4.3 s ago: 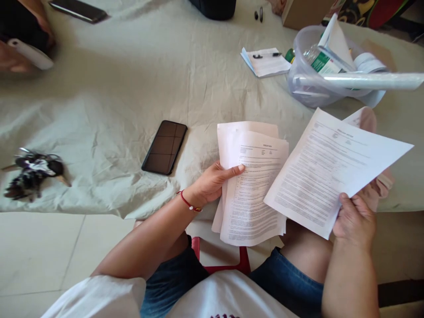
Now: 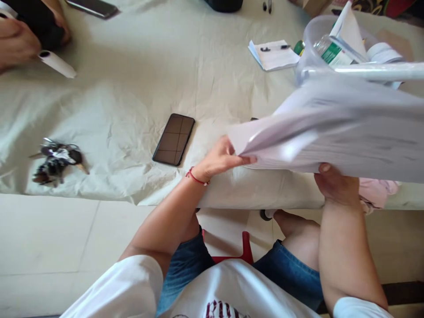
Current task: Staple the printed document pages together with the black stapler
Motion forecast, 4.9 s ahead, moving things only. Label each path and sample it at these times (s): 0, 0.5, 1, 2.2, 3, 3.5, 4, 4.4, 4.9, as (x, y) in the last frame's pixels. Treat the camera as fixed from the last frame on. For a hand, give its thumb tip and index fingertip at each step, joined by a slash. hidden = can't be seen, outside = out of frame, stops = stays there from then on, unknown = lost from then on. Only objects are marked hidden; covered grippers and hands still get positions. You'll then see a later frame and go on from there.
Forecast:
stack of printed document pages: (318, 137) (310, 125) (312, 109) (290, 112) (269, 150) (265, 165) (261, 161) (268, 165) (263, 168)
left hand: (262, 165)/(261, 143) (256, 166)/(253, 145) (258, 164)/(255, 148) (255, 147)/(257, 146) (243, 129)/(248, 141) (251, 140)/(252, 156) (246, 135)/(236, 151) (245, 135)/(239, 146) (238, 132)/(233, 147)

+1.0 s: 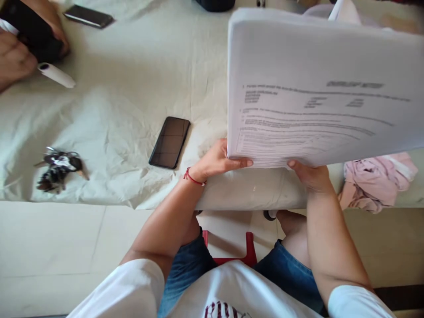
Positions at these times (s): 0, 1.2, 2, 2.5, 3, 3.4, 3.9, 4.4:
stack of printed document pages: (308, 102) (286, 106) (266, 147) (263, 164) (259, 159) (265, 163) (260, 167) (262, 169)
left hand: (253, 163)/(251, 147) (250, 146)/(254, 144) (237, 127)/(244, 139) (245, 138)/(249, 155) (241, 133)/(232, 150) (239, 134)/(235, 145) (233, 130)/(229, 146) (234, 132)/(230, 149)
right hand: (288, 160)/(297, 141) (291, 153)/(284, 144) (291, 165)/(280, 167) (293, 149)/(287, 148) (288, 144)/(280, 146) (296, 147)/(287, 144) (291, 149)/(280, 148) (295, 145)/(287, 147)

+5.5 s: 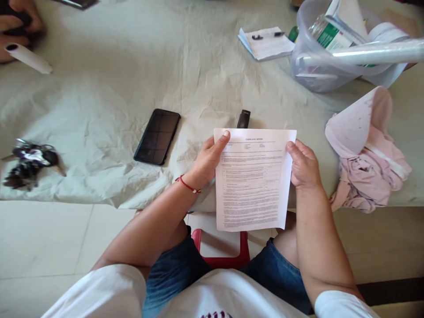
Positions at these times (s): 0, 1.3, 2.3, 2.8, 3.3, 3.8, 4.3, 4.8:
left hand: (232, 128)/(233, 143) (240, 138)/(245, 150) (229, 134)/(229, 151) (218, 126)/(236, 146) (223, 129)/(238, 148) (238, 141)/(233, 158) (246, 143)/(241, 157) (249, 144)/(239, 159)
right hand: (289, 140)/(282, 139) (293, 141)/(286, 141) (290, 139)/(283, 140) (289, 140)/(285, 141) (289, 140)/(286, 141) (298, 134)/(298, 129) (239, 142)/(232, 133) (252, 139)/(240, 133)

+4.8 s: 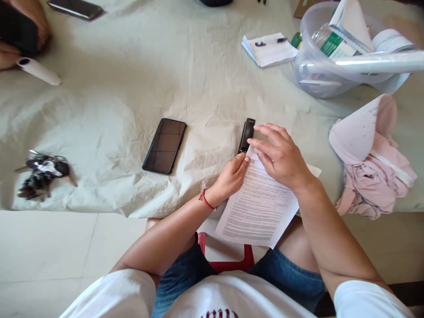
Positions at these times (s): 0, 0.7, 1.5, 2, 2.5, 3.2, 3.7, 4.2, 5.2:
stack of printed document pages: (262, 196) (267, 195) (265, 198) (260, 198) (267, 213) (261, 212) (261, 215) (264, 216) (256, 210)
left hand: (257, 154)/(246, 167) (255, 157)/(250, 165) (255, 154)/(246, 168) (260, 162)/(251, 176) (256, 166)/(244, 177) (241, 163)/(237, 168) (244, 166)/(239, 168) (244, 167)/(242, 170) (230, 162)/(225, 153)
right hand: (259, 148)/(247, 142) (266, 149)/(258, 149) (266, 147)/(263, 157) (278, 147)/(277, 157) (264, 159)/(269, 169) (251, 160)/(253, 168) (254, 164)/(256, 171) (261, 167)/(263, 174) (261, 159)/(261, 167)

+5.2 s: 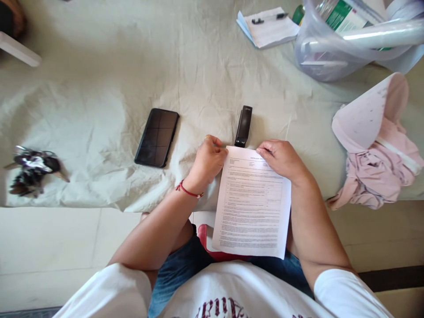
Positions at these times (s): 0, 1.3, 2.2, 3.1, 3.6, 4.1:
stack of printed document pages: (254, 202) (255, 194) (253, 196) (254, 198) (257, 188) (253, 159)
left hand: (226, 154)/(220, 145) (227, 147)/(223, 138) (229, 147)/(223, 137) (231, 152)/(228, 146) (242, 151)/(227, 144) (211, 122)/(194, 119)
right hand: (258, 150)/(259, 158) (263, 141)/(259, 148) (255, 152)/(238, 138) (257, 148)/(241, 136) (289, 169)/(285, 164) (282, 152)/(282, 143)

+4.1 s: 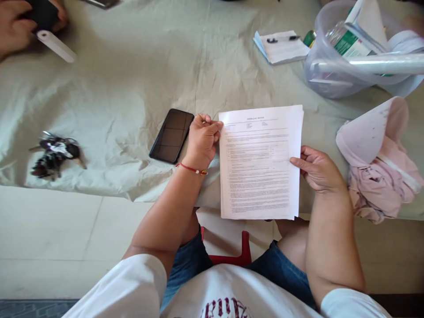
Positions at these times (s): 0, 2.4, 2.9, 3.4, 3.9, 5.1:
stack of printed document pages: (260, 163) (260, 155) (271, 147) (275, 152) (289, 148) (275, 157)
left hand: (224, 125)/(209, 121) (249, 131)/(242, 127) (250, 129)/(241, 126) (242, 121)/(240, 129) (237, 137)/(233, 135) (242, 132)/(237, 138)
right hand: (288, 158)/(289, 151) (318, 135)/(326, 133) (296, 145)/(302, 135) (300, 148)/(308, 136) (322, 145)/(333, 136) (297, 145)/(305, 138)

